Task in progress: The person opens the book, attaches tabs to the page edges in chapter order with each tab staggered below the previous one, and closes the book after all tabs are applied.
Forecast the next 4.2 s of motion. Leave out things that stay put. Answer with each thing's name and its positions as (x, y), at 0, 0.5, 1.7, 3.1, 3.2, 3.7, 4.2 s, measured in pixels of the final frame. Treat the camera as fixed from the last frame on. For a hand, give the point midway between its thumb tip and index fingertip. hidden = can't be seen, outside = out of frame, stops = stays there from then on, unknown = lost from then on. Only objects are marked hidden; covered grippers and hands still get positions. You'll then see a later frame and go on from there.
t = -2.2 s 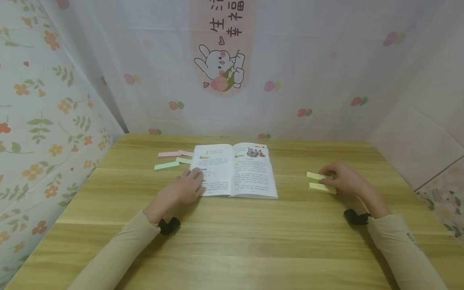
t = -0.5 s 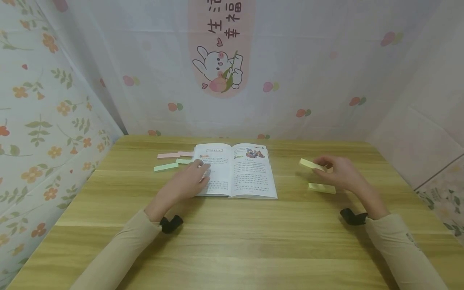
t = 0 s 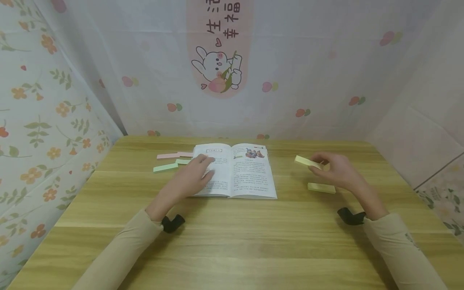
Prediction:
yellow sticky tab pad: (308, 163) (301, 161) (283, 158) (261, 168) (261, 168) (260, 166) (257, 165)
left hand: (216, 166) (223, 165) (239, 164) (256, 171) (256, 171) (255, 171) (253, 168)
right hand: (313, 165) (306, 163) (288, 162) (265, 172) (265, 172) (264, 170) (266, 167)

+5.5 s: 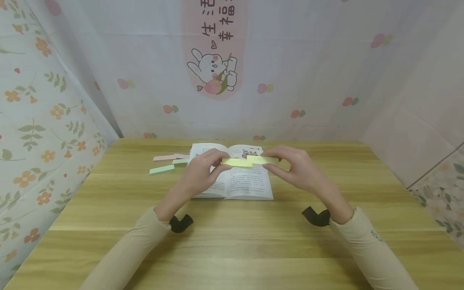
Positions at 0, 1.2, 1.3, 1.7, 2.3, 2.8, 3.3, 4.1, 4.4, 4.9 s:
yellow sticky tab pad: (237, 163) (212, 164) (210, 164) (201, 165) (192, 165) (185, 167) (178, 170) (167, 175) (165, 176) (162, 179)
left hand: (232, 164) (207, 167) (204, 167) (196, 168) (184, 168) (178, 169) (172, 172) (160, 177) (160, 179) (156, 183)

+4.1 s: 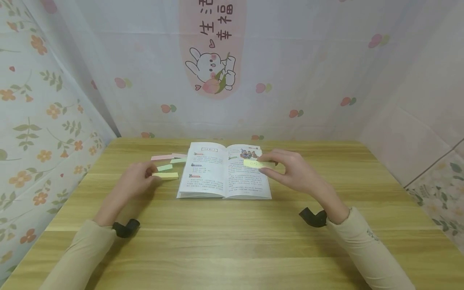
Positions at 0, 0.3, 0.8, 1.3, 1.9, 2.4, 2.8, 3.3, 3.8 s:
yellow sticky tab pad: (165, 175) (163, 176) (160, 179) (158, 179) stops
single yellow sticky tab: (259, 164) (259, 164) (259, 165) (259, 164) (260, 163) (260, 161) (260, 160) (259, 156) (259, 154)
left hand: (159, 177) (158, 179) (154, 183) (152, 185) (159, 174) (175, 166) (190, 169) (203, 174) (215, 177)
right hand: (263, 168) (263, 168) (263, 168) (263, 168) (263, 167) (263, 164) (264, 163) (263, 158) (262, 157)

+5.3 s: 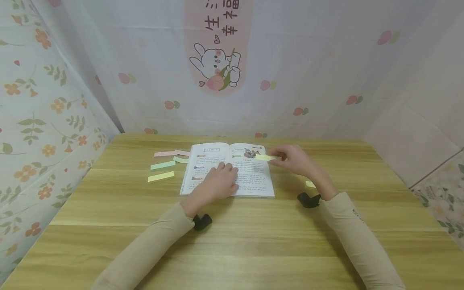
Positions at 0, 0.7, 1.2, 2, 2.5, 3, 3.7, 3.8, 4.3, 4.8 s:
single yellow sticky tab: (268, 158) (270, 162) (273, 168) (274, 171) stops
left hand: (239, 181) (246, 178) (253, 179) (263, 180) stops
right hand: (271, 161) (276, 165) (278, 169) (280, 173) (280, 174) (279, 175) (282, 173) (283, 171) (281, 164) (274, 172)

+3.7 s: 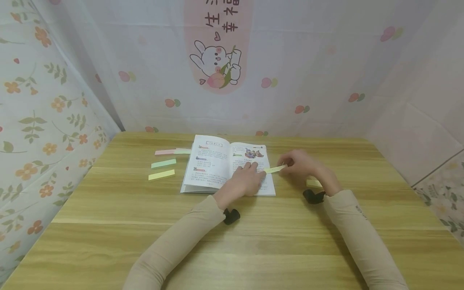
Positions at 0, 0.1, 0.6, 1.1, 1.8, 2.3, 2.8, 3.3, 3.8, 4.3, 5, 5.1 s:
left hand: (266, 178) (266, 179) (266, 178) (266, 178) (267, 178) (267, 178) (267, 178) (267, 179) (267, 177) (262, 166) (246, 168) (243, 168)
right hand: (283, 171) (284, 169) (282, 162) (275, 170) (270, 171) (269, 170) (269, 171) (268, 171) (267, 169) (264, 162) (260, 161) (260, 161)

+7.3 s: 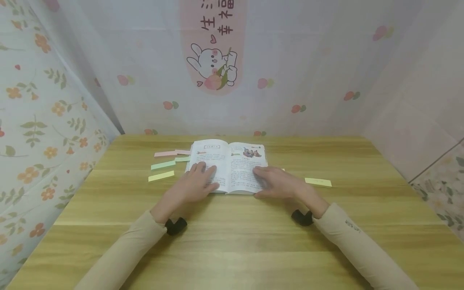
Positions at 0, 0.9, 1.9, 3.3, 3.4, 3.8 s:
single yellow sticky tab: (281, 170) hidden (272, 159) (265, 140) (262, 138) (254, 133)
left hand: (219, 177) (219, 179) (218, 179) (231, 163) (232, 162) (240, 155)
right hand: (256, 186) (257, 178) (267, 183) (253, 162) (252, 161) (247, 159)

